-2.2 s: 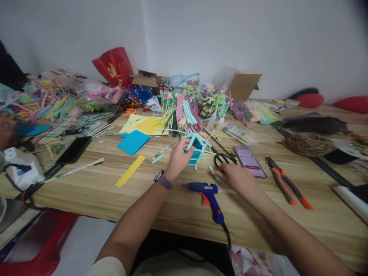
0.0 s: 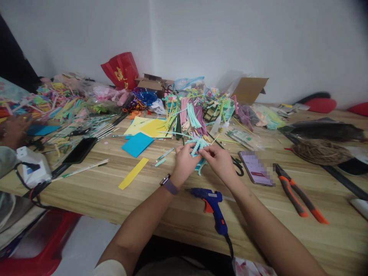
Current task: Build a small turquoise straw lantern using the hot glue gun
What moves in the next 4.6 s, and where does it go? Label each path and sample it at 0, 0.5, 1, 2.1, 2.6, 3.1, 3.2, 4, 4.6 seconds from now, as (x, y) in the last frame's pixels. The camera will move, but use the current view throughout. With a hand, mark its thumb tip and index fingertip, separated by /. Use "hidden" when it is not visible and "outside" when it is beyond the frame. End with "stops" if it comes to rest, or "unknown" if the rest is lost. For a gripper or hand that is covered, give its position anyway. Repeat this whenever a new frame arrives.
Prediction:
left hand: (201, 154)/(196, 144) (201, 155)/(195, 147) (194, 144)/(197, 138) (199, 143)/(201, 140) (199, 143)/(202, 139) (199, 143)/(202, 138) (199, 143)/(202, 138) (199, 143)/(202, 139) (199, 142)/(199, 135)

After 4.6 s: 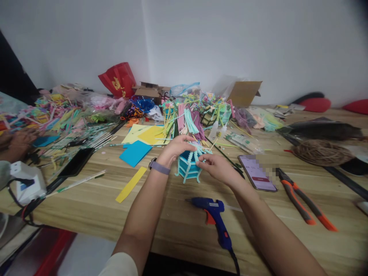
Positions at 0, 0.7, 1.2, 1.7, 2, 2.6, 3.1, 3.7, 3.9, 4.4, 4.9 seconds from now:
turquoise straw lantern: (189, 163) (190, 164) (189, 163) (190, 163) (190, 163) (190, 163) (189, 164) (190, 164) (192, 163) (199, 168) (198, 168)
left hand: (196, 149)/(196, 141) (196, 148)/(196, 143) (196, 147)/(196, 143) (190, 139)/(192, 144) (183, 136)/(186, 134) (188, 138)/(189, 141) (201, 148)/(190, 154) (201, 149)/(196, 151) (200, 146)/(194, 152) (176, 134)/(173, 146) (158, 161)/(159, 164)
right hand: (196, 162)/(199, 168) (196, 163)/(199, 168) (196, 163)/(200, 168) (196, 163)/(200, 169) (196, 163)/(200, 168) (196, 163)/(200, 169) (196, 163)/(198, 168) (197, 165)/(199, 167) (203, 162)/(203, 165) (211, 161)/(210, 165) (210, 163)/(205, 161)

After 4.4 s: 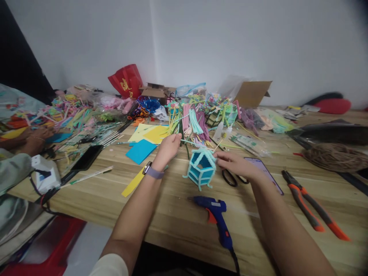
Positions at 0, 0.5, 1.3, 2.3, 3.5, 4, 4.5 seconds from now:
turquoise straw lantern: (202, 168) (201, 167) (198, 165) (196, 160) (193, 161) stops
short turquoise straw piece: hidden hidden (223, 160) (211, 145) (199, 152) stops
short turquoise straw piece: hidden (163, 169) hidden (174, 176) stops
left hand: (180, 134)/(176, 145) (162, 160)/(163, 162) (192, 165)/(194, 154) (194, 147)/(195, 144) (200, 145)/(199, 146) stops
right hand: (214, 161)/(213, 164) (213, 162)/(208, 161) (226, 158)/(224, 160) (209, 147)/(211, 151) (198, 156)/(206, 167) (198, 161)/(205, 167) (198, 160)/(204, 167)

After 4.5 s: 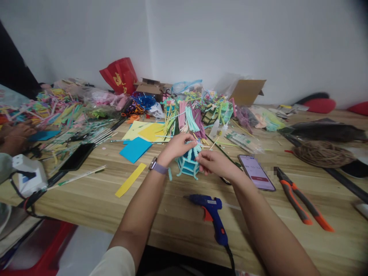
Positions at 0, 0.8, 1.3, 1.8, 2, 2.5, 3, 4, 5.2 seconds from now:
blue hot glue gun: (212, 207) (212, 207) (212, 207) (212, 207) (212, 207) (212, 207) (212, 207) (212, 207) (232, 172)
short turquoise straw piece: (196, 153) (196, 152) (195, 150) (195, 150) (195, 150) (196, 150) (218, 154) (211, 173) (211, 173)
left hand: (196, 142)/(196, 144) (196, 143)/(195, 145) (184, 147)/(182, 152) unknown
right hand: (195, 158)/(201, 166) (196, 156)/(198, 163) (195, 156)/(199, 164) (196, 157)/(200, 164) (196, 157)/(200, 164) (195, 156)/(199, 163) (215, 159)/(221, 167) (213, 218)/(218, 222) (220, 173)/(216, 168)

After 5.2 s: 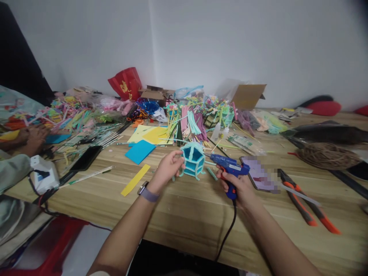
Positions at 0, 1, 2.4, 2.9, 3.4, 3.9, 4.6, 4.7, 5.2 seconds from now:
blue hot glue gun: (232, 170) (235, 171) (230, 174) (230, 173) (230, 174) (230, 174) (231, 175) (236, 173) (226, 161)
left hand: (186, 161)/(185, 154) (201, 163)/(200, 160) (197, 163)/(198, 162) (197, 163)/(199, 162) (197, 163)/(198, 162) (197, 163)/(198, 162) (197, 164)/(198, 162) (199, 164)/(199, 161) (191, 144)/(201, 139)
right hand: (221, 172)/(217, 168) (222, 171)/(220, 172) (216, 174)/(218, 180) (215, 174)/(220, 181) (216, 173)/(222, 180) (216, 173)/(222, 180) (219, 175)/(225, 184) (222, 173)/(226, 180) (214, 158)/(214, 166)

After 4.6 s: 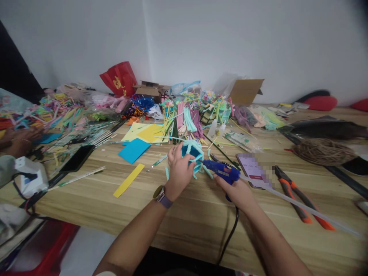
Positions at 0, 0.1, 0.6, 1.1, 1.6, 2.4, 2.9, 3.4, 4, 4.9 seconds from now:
blue hot glue gun: (227, 174) (232, 172) (221, 159) (218, 160) (218, 160) (218, 160) (219, 161) (208, 201) (203, 202) (203, 202)
short turquoise straw piece: (208, 172) (208, 172) (208, 172) (208, 172) (208, 172) (208, 172) (208, 172) (208, 172) (208, 172) (199, 153)
left hand: (192, 162)/(193, 160) (194, 163)/(194, 160) (185, 142)/(196, 137) (188, 146)/(198, 142) (188, 146)/(197, 142) (188, 146)/(197, 142) (188, 146)/(196, 143) (186, 147)/(196, 142) (196, 163)/(195, 159) (197, 165)/(196, 162)
right hand: (214, 174)/(220, 183) (217, 172)/(221, 179) (208, 157)/(209, 165) (206, 159)/(208, 167) (205, 159)/(208, 167) (206, 160)/(210, 170) (206, 160)/(211, 171) (206, 209)/(204, 207) (209, 184)/(219, 191) (196, 157)/(198, 160)

